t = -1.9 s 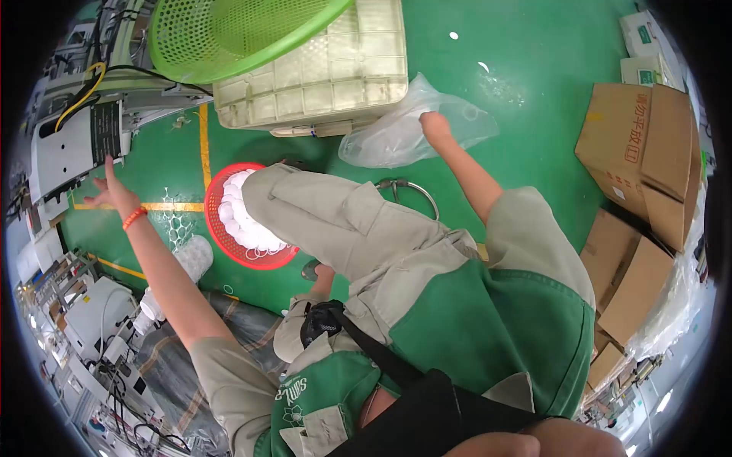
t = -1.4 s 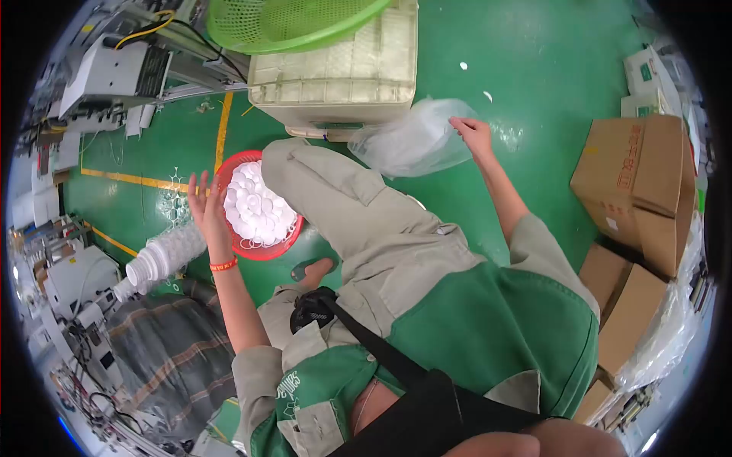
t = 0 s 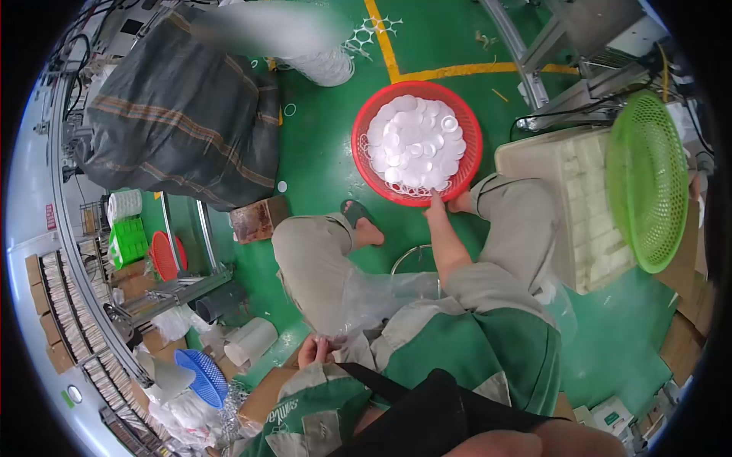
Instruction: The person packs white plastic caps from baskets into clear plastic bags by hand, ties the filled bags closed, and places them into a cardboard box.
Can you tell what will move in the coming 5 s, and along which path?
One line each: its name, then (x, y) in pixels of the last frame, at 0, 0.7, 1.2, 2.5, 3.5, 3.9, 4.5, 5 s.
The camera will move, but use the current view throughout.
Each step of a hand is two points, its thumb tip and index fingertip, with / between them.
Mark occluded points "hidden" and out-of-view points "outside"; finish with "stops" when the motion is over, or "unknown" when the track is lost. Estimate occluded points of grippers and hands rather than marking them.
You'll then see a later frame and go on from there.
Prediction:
red plastic basket: (416, 143) (395, 101) (395, 283) (383, 260) stops
clear plastic bag: (383, 299) (261, 318) (147, 281) (118, 366) (155, 180) (63, 159) (277, 103) (257, 102)
pile of white plastic caps: (415, 143) (389, 105) (395, 280) (381, 250) stops
left hand: (322, 337)/(329, 336) (167, 348)/(166, 333) (44, 233)/(57, 236) unknown
right hand: (431, 186)/(430, 190) (479, 169)/(473, 164) (474, 383)/(476, 364) outside/(469, 426) unknown

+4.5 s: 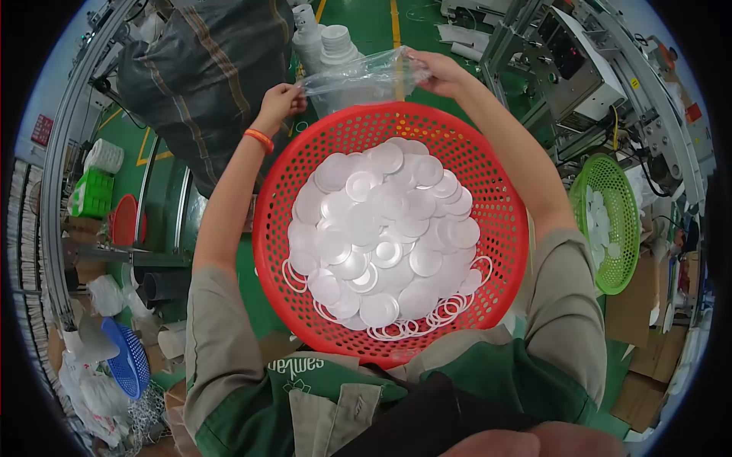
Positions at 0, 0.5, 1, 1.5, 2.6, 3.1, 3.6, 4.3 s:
red plastic basket: (390, 233) (390, 233) (388, 228) (398, 233) (405, 306) (414, 316) (423, 316) (425, 318)
clear plastic bag: (360, 80) (360, 68) (362, 102) (399, 102) (399, 205) (399, 203) (403, 211) (405, 205)
pile of white plastic caps: (383, 231) (383, 231) (381, 230) (390, 230) (404, 283) (408, 273) (413, 276) (415, 266)
left hand: (298, 86)/(300, 90) (294, 68)/(306, 65) (298, 134)/(302, 124) (331, 126)/(337, 120) (358, 207)/(363, 208) (362, 212)/(366, 207) (367, 225)/(369, 226) (367, 218)/(373, 216)
right hand: (408, 52)/(407, 61) (436, 26)/(431, 37) (449, 110)/(427, 99) (466, 134)/(449, 119) (445, 206)/(442, 203) (444, 205)/(441, 207) (445, 225)/(442, 223) (444, 204)/(442, 204)

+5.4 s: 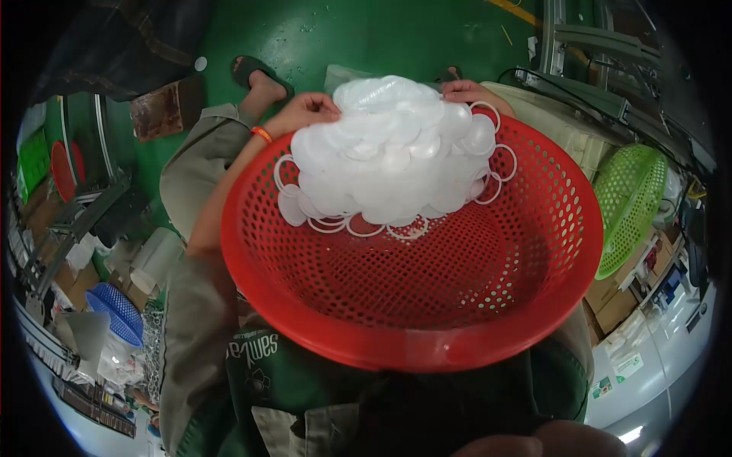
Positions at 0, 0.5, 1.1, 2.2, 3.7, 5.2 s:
red plastic basket: (412, 242) (418, 248) (412, 235) (416, 239) (424, 247) (318, 3)
clear plastic bag: (383, 87) (394, 103) (374, 96) (379, 98) (384, 94) (374, 104)
pile of white plastic caps: (389, 154) (395, 168) (382, 155) (383, 144) (390, 125) (374, 88)
left hand: (334, 116)/(336, 113) (347, 132)/(351, 130) (333, 112)/(337, 109) (330, 118)/(336, 114) (344, 124)/(348, 124) (370, 164)/(361, 152)
right hand: (458, 94)/(451, 84) (468, 139)/(455, 125) (459, 111)/(448, 114) (457, 122)/(449, 113) (452, 114)/(445, 116) (403, 6)/(405, 2)

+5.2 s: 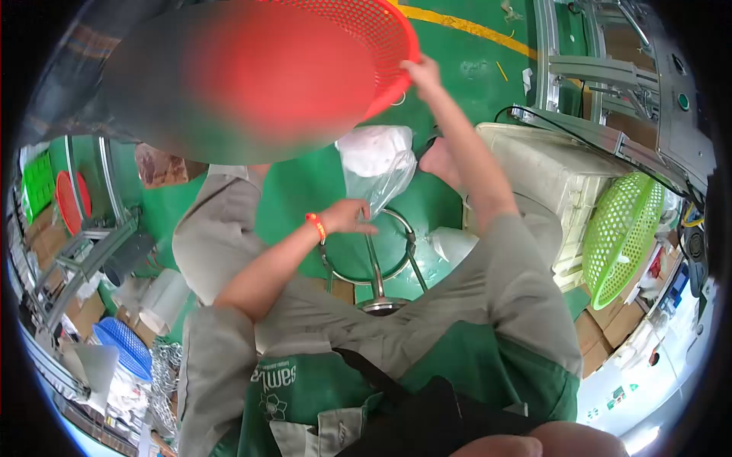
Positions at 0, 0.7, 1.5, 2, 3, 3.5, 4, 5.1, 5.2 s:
red plastic basket: (315, 63) outside stops
clear plastic bag: (375, 167) (375, 147) (409, 181) (454, 338) outside outside outside outside outside
pile of white plastic caps: (374, 151) (373, 132) (403, 179) (448, 404) outside outside outside (558, 456) outside
single white plastic cap: hidden (371, 70) (464, 135) hidden hidden hidden hidden hidden hidden
left hand: (373, 229)/(364, 215) (373, 205)/(367, 198) (377, 147)/(375, 141) (477, 420)/(468, 417) outside outside outside outside outside
right hand: (400, 61)/(401, 54) (384, 78)/(382, 73) (432, 129)/(439, 120) (423, 295)/(424, 279) outside outside outside outside outside

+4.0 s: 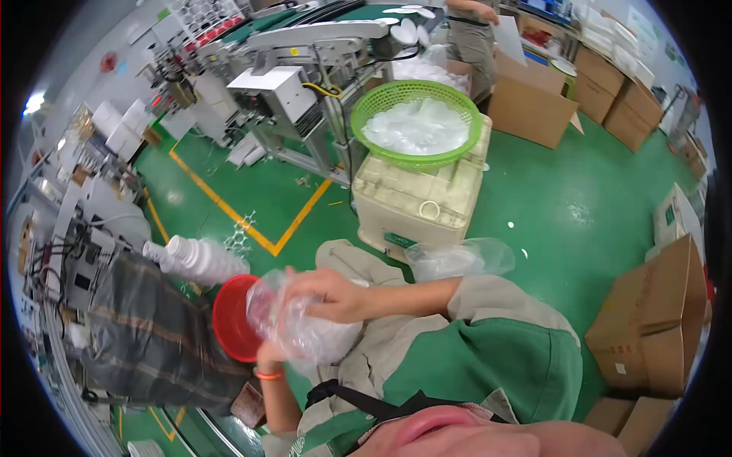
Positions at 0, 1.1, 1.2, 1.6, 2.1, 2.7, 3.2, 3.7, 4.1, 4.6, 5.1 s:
clear plastic bag: (309, 322) (289, 218) (295, 227) (295, 244) (280, 262) (313, 314) (325, 320) (393, 222) (465, 196) (376, 217) (320, 303)
pile of white plastic caps: (323, 331) (327, 213) (329, 225) (330, 242) (319, 273) (354, 307) (355, 293) (358, 222) (441, 190) (353, 242) (360, 289)
left hand: (312, 347)/(286, 288) (271, 188)/(265, 207) (272, 194)/(270, 213) (270, 214)/(270, 225) (269, 230)/(268, 239) (342, 297)/(331, 304) (328, 296)/(309, 282) (364, 302)/(332, 265) (370, 304)/(357, 271) (371, 301)/(331, 258) (345, 305)/(330, 290)
right hand: (298, 315)/(288, 305) (428, 211)/(416, 176) (513, 256)/(477, 213) (541, 282)/(478, 262) (415, 273)/(369, 254) (358, 333)/(328, 288) (344, 324)/(329, 262) (400, 202)/(389, 203) (472, 179)/(458, 173) (365, 218)/(363, 212) (308, 331)/(294, 302)

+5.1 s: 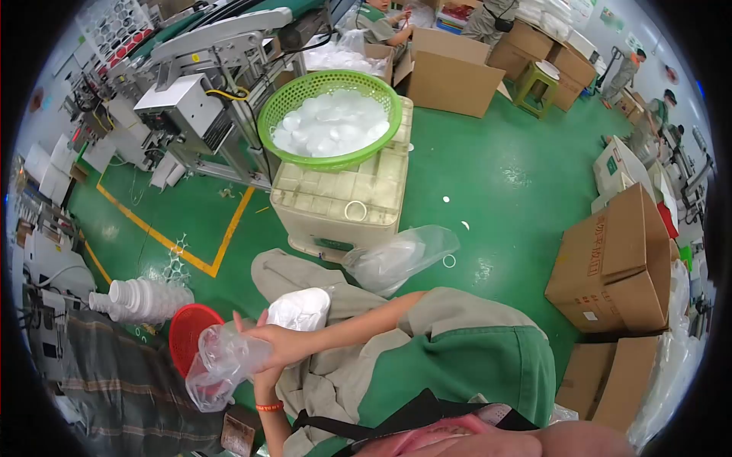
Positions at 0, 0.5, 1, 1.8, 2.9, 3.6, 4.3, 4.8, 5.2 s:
clear plastic bag: (261, 337) (268, 334) (256, 340) (276, 316) (289, 335) (269, 353) (275, 355) (231, 325) (256, 336)
pile of white plastic caps: (297, 313) (300, 307) (293, 342) (293, 339) (266, 339) (244, 327) (259, 324) (211, 315) (240, 327)
left hand: (287, 333)/(268, 319) (284, 339)/(273, 333) (263, 340)/(268, 340) (277, 339)/(268, 332) (292, 352)/(240, 315) (308, 376)/(307, 371) (314, 383)/(314, 379) (282, 353)/(276, 358) (323, 351)/(317, 347)
right hand: (256, 371)/(233, 344) (254, 388)/(224, 343) (312, 341)/(276, 329) (334, 438)/(314, 445) (281, 348)/(292, 351) (247, 328)/(243, 344) (257, 325)/(254, 349) (239, 305)/(245, 308) (252, 337)/(256, 332)

